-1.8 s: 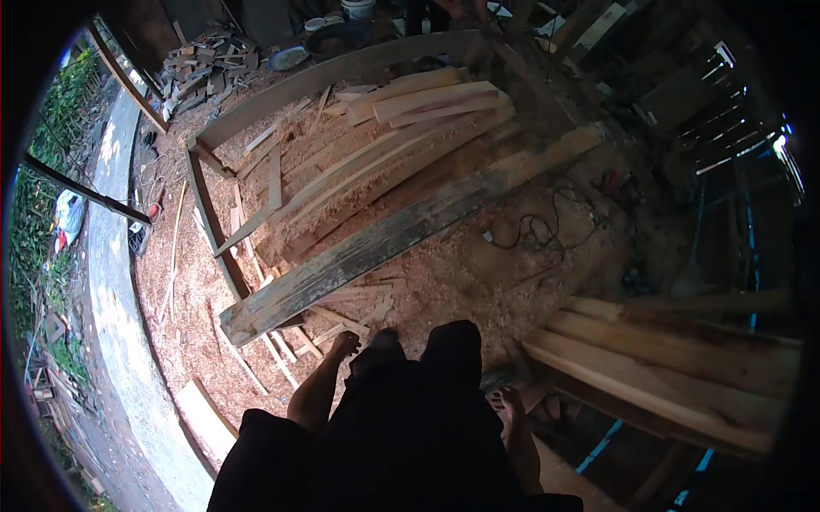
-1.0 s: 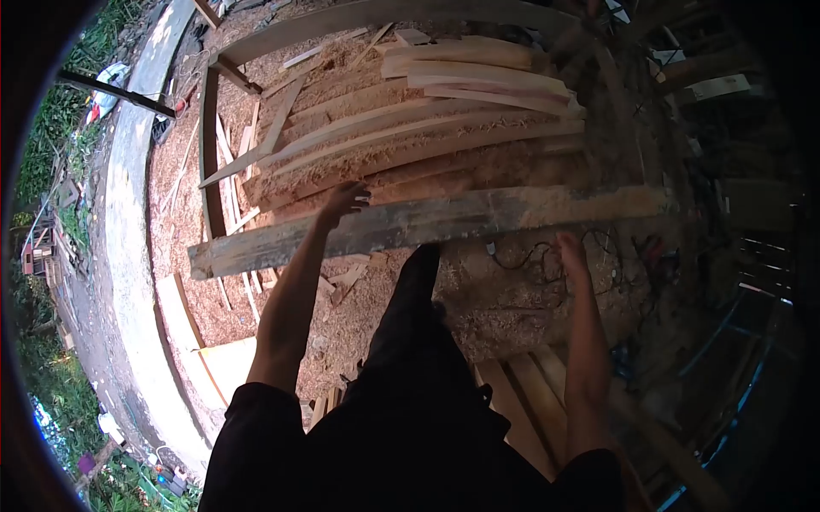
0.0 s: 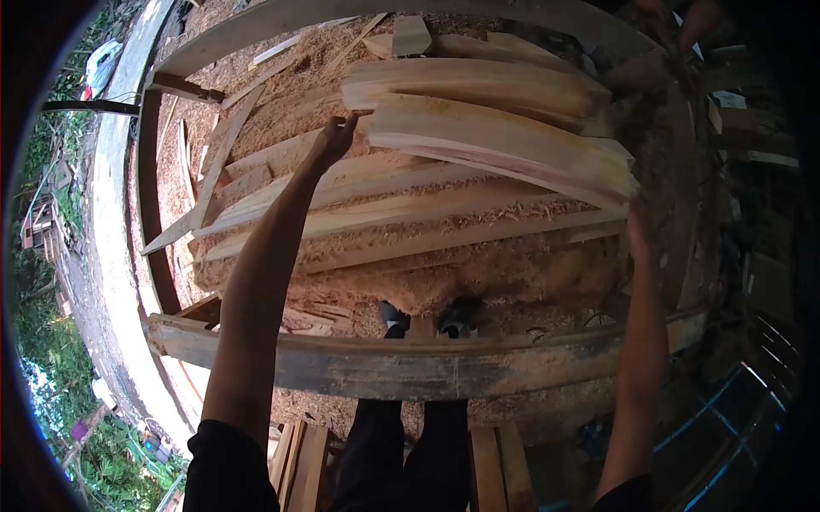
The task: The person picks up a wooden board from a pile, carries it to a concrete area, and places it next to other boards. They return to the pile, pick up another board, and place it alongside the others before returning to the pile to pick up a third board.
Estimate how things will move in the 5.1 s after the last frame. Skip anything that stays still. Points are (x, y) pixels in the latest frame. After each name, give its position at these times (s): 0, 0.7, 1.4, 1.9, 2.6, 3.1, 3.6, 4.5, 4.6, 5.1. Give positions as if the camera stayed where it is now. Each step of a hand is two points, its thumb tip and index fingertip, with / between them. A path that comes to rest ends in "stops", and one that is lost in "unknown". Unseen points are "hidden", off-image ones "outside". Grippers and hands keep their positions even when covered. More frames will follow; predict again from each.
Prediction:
pale wooden board with yellow-stained edge: (504, 141) (509, 155) (506, 156) (500, 247) (401, 450) (333, 445) (305, 493) (220, 461) (212, 460) (175, 456)
left hand: (355, 117)/(344, 122) (392, 117)/(384, 122) (370, 108)/(368, 117) (322, 208)/(337, 228) (261, 468)/(283, 449) unknown
right hand: (631, 194)/(639, 195) (613, 201)/(616, 200) (625, 197)/(607, 207) (650, 248)/(637, 251) (589, 373)/(596, 342) (345, 422)/(337, 386) (239, 475)/(240, 448) (143, 422)/(156, 402) (140, 423)/(154, 404) (121, 406)/(132, 393)

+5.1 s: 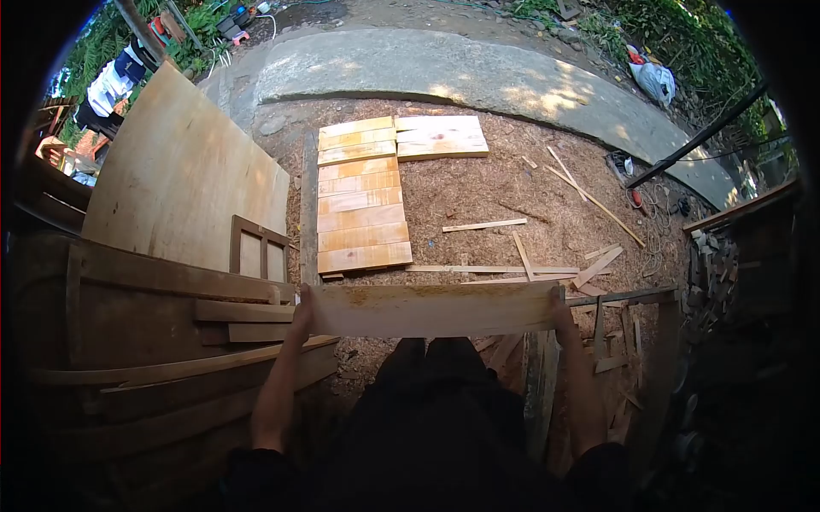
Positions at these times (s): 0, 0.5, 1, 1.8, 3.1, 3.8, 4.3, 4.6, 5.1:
pale wooden board with yellow-stained edge: (432, 311) (448, 255) (472, 208) (481, 127) (463, 163) (459, 164) (459, 163) (455, 164) (447, 167)
left hand: (305, 285)/(318, 298) (324, 228)/(337, 243) (357, 183)/(368, 200) (397, 100)/(393, 115) (420, 146)/(414, 157) (422, 153)/(414, 159) (440, 160)/(433, 149) (429, 164)/(432, 151) (421, 167)/(424, 155)
right hand: (556, 288)/(546, 296) (563, 233)/(554, 252) (577, 186)/(571, 204) (558, 111)/(554, 126) (508, 148)/(510, 159) (500, 151)/(509, 159) (499, 152)/(503, 157) (493, 153)/(498, 158) (484, 159)/(489, 160)

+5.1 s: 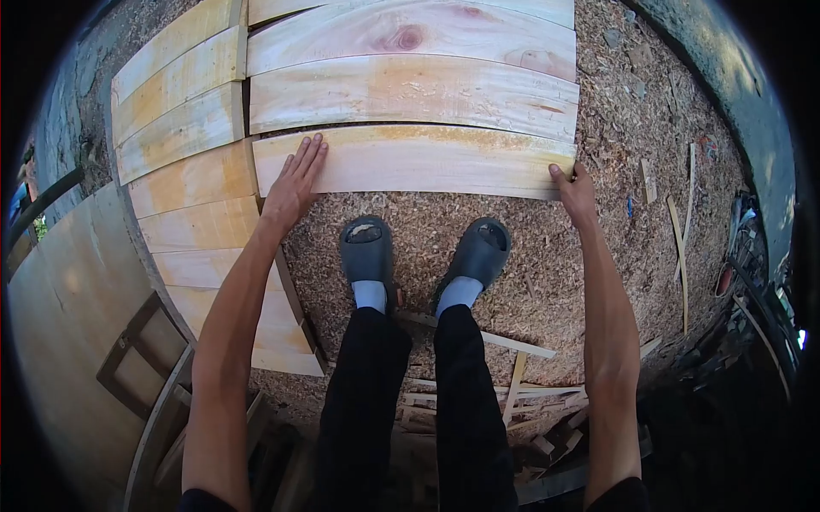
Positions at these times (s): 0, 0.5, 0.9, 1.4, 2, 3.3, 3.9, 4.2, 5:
left hand: (317, 194)/(325, 147) (345, 180)/(338, 132) (319, 405)/(313, 398) unknown
right hand: (550, 172)/(562, 166) (523, 189)/(540, 130) (482, 403)/(496, 376) outside outside outside (646, 480)/(647, 480) (667, 476)/(665, 472) (676, 467)/(673, 464)

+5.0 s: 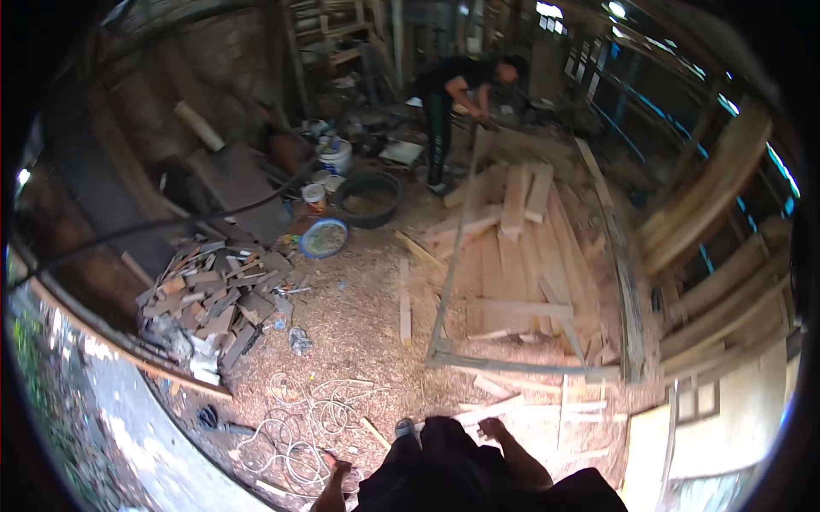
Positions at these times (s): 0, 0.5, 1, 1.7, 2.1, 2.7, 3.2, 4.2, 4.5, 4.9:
left hand: (350, 461)/(354, 465) (373, 365)/(372, 366) (396, 307)/(393, 310) (423, 262)/(420, 264) (434, 247)/(431, 250) (419, 228)/(416, 232) (440, 193)/(437, 196) (457, 165)/(456, 167) (450, 154)/(449, 156) (473, 144)/(471, 146)
right hand: (475, 434)/(476, 432) (464, 443)/(460, 447) (443, 384)/(441, 387) (414, 377)/(412, 378) (409, 339)/(406, 343) (444, 298)/(442, 305) (449, 252)/(447, 264) (468, 206)/(466, 214) (459, 185)/(458, 193) (475, 184)/(475, 191)

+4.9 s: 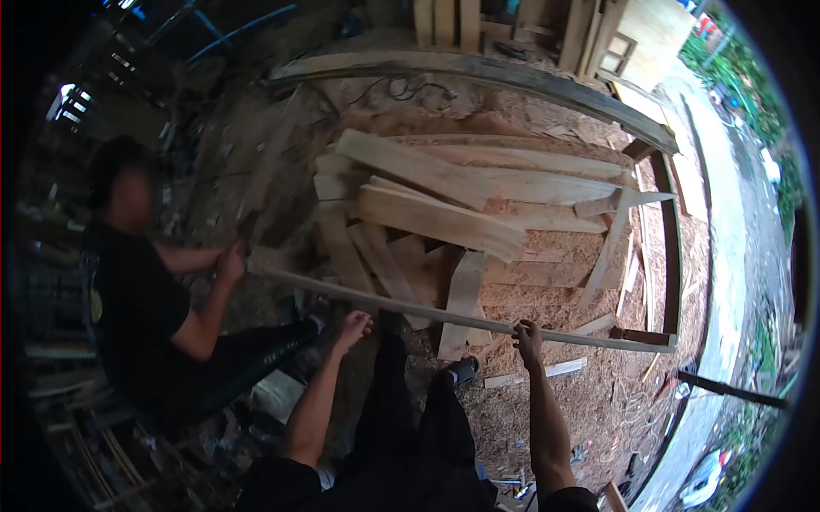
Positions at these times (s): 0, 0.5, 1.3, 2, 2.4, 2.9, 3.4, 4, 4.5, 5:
tan wooden board with wavy grain: (442, 225) (442, 225) (435, 224) (435, 229) (453, 294) (472, 404) (488, 461) (535, 473) (588, 461) (627, 467)
left hand: (366, 315)/(368, 319) (352, 212)/(350, 220) (362, 187)/(363, 193) (337, 188)/(345, 194) (356, 187)/(361, 199) (480, 310)/(466, 300) (551, 415)/(533, 390) (623, 442)/(607, 420) (655, 388)/(637, 378) (687, 418)/(672, 406)
right hand: (519, 325)/(521, 322) (512, 264)/(516, 270) (523, 228)/(521, 237) (533, 226)/(525, 239) (571, 344)/(557, 343) (527, 488)/(516, 478) outside outside outside outside

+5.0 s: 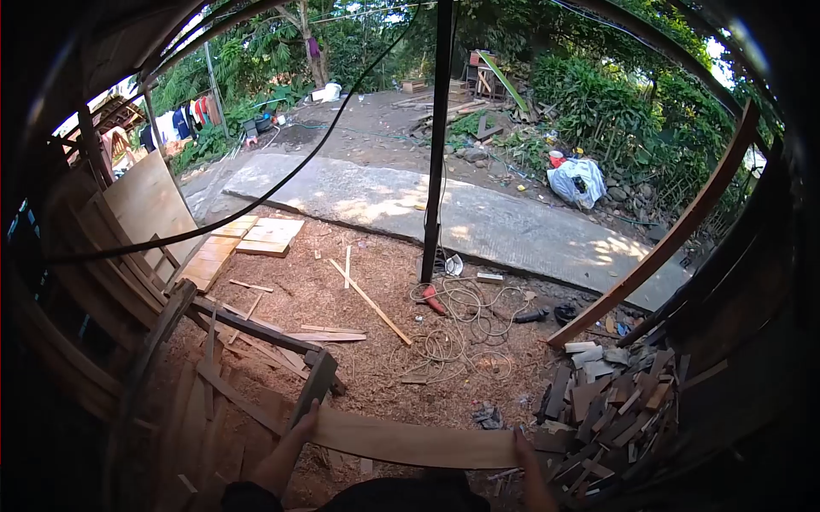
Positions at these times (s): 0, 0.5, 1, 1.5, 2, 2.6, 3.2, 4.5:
tan wooden board with wavy grain: (414, 444) (459, 378) (457, 307) (448, 277) (426, 298) (369, 274) (325, 227) (258, 199)
left hand: (317, 398)/(314, 410) (361, 351)/(359, 370) (364, 296)/(369, 318) (366, 277)/(367, 303) unknown
right hand: (517, 426)/(514, 437) (545, 346)/(541, 365) (532, 273)/(531, 292) (501, 242)/(498, 258) (457, 238)/(460, 254) (404, 219)/(407, 236) (355, 194)/(358, 206) (286, 175)/(290, 184)

